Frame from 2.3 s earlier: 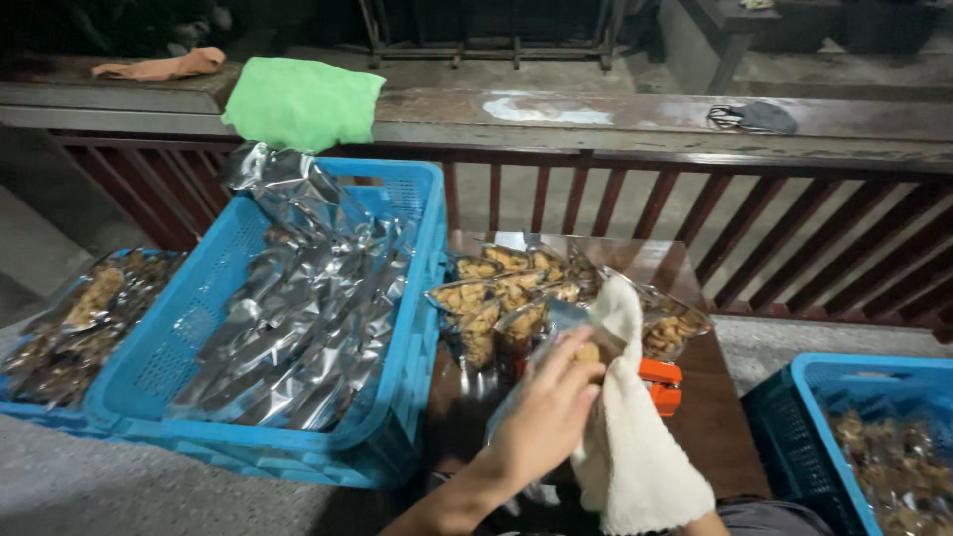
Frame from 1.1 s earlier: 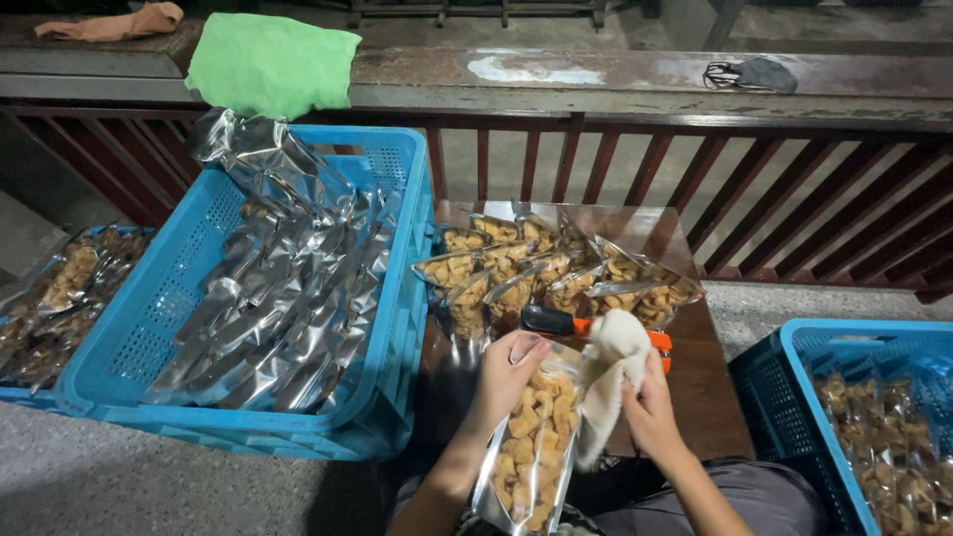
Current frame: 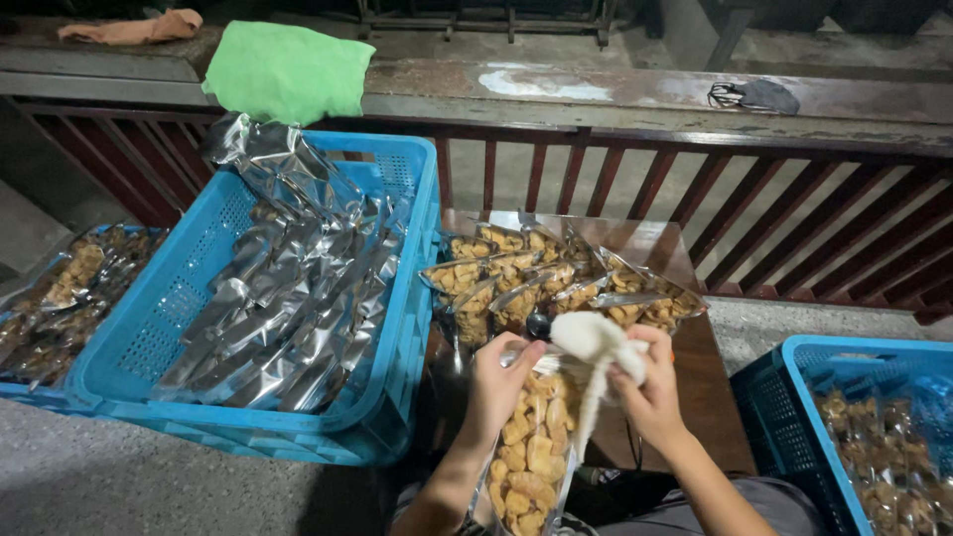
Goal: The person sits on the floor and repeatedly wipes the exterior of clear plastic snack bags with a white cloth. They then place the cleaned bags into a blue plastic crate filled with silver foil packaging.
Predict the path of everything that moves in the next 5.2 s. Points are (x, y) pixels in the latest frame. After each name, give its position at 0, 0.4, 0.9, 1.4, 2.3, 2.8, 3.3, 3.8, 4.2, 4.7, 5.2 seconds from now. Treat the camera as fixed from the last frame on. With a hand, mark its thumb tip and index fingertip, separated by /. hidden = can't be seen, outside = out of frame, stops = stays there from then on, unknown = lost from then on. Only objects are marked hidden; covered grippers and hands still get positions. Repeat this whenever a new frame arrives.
white cloth: (596, 354) (568, 377) (571, 377) (581, 368) (586, 387) (574, 392) (585, 392) (583, 324) (552, 337) (550, 334) (560, 343)
clear foil-backed snack bag: (530, 447) (531, 461) (542, 471) (547, 469) (549, 465) (547, 462) (532, 445) (545, 409) (513, 373) (537, 401) (523, 362)
left hand: (543, 348)/(538, 351) (547, 372)/(544, 352) (550, 366)/(557, 359) (550, 364)/(563, 355) (542, 365)/(555, 354) (543, 364)/(553, 356) (524, 348)/(531, 344) (532, 342)/(512, 327) (500, 316)/(505, 302) (553, 367)/(521, 327) (534, 362)/(545, 373)
right hand: (611, 372)/(608, 356) (562, 403)/(573, 363) (566, 399)/(556, 371) (589, 405)/(573, 374) (608, 377)/(588, 351) (568, 383)/(578, 365) (589, 388)/(592, 368) (596, 342)/(596, 317) (567, 360)/(543, 347) (553, 361)/(541, 336) (546, 373)/(555, 333)

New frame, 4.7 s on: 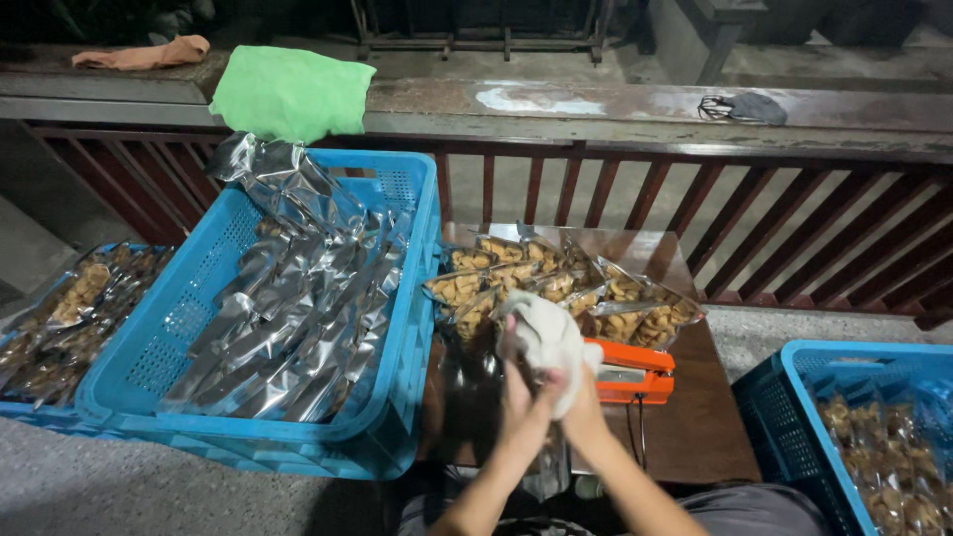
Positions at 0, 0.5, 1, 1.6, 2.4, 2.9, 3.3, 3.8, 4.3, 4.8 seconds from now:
white cloth: (549, 342) (559, 350) (581, 415) (567, 380) (653, 460) (759, 405) (701, 388) (696, 385) (560, 326) (476, 334)
clear foil-backed snack bag: (539, 409) (523, 371) (525, 336) (520, 334) (579, 354) (712, 333) (659, 322) (646, 314) stops
left hand: (554, 375)/(521, 336) (535, 370)/(546, 381) (471, 309)/(513, 289) (496, 328)/(534, 319) (580, 309)/(580, 291) (690, 305)/(719, 290) (643, 308)/(658, 297) (695, 341)/(693, 314) (561, 280)/(554, 266) (348, 191)/(343, 190)
right hand: (553, 369)/(541, 345) (546, 380)/(554, 341) (569, 396)/(571, 378) (538, 409)/(544, 372) (636, 408)/(656, 382) (756, 340)/(775, 318) (683, 330)/(696, 310) (718, 345)/(710, 329) (624, 335)/(597, 327) (526, 277)/(492, 268)

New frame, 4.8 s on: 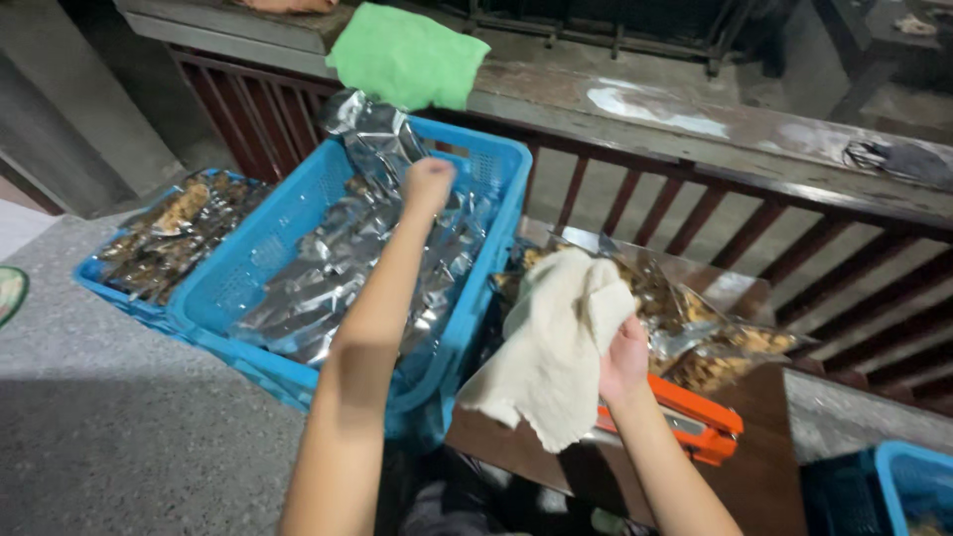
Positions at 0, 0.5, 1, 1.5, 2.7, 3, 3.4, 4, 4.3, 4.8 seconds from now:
white cloth: (554, 345) (573, 358) (621, 396) (653, 386) (735, 432) (694, 401) (688, 438) (700, 456) (687, 440) (701, 410)
clear foil-backed snack bag: (390, 152) (376, 139) (414, 144) (557, 303) (626, 505) (638, 528) (653, 535) outside (647, 529) (651, 519)
left hand: (453, 166)/(448, 164) (396, 142)/(384, 149) (417, 138)/(414, 137) (580, 310)/(550, 232) (645, 413)/(647, 412) (661, 429)/(667, 423) (658, 433)/(667, 438) (671, 436)/(668, 445) (638, 420)/(644, 429) (645, 417)/(641, 422)
right hand: (623, 300)/(588, 281) (642, 348)/(615, 329) (644, 379)/(621, 358) (676, 378)/(646, 338) (728, 462)/(724, 435) (683, 472)/(698, 426) (705, 476)/(672, 440) (698, 501)/(681, 458) (706, 480)/(679, 454) (732, 442)/(715, 404)

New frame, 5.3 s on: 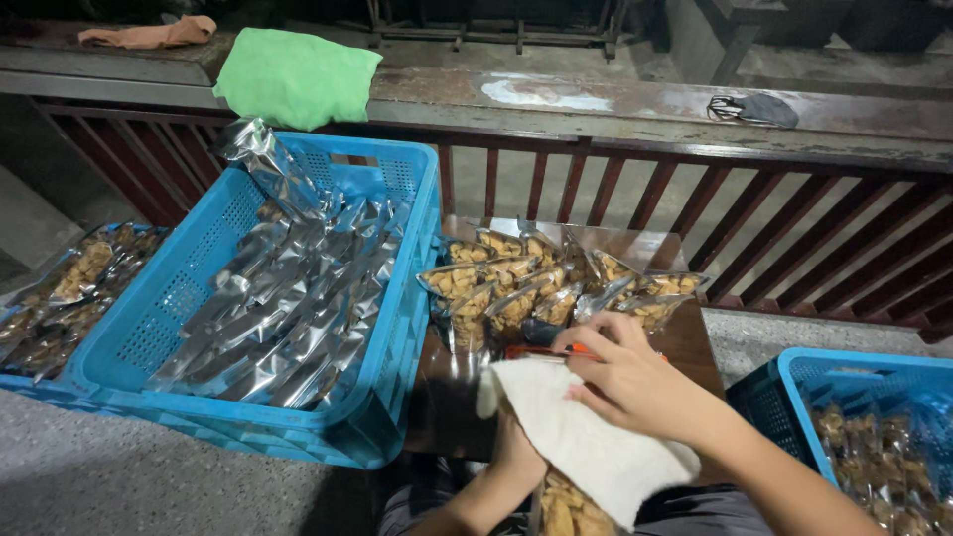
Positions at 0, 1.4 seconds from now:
white cloth: (588, 435) (633, 377)
clear foil-backed snack bag: (569, 503) (561, 422)
left hand: (564, 402)/(558, 376) (520, 312)/(527, 316)
right hand: (568, 397)/(573, 373) (614, 407)/(567, 391)

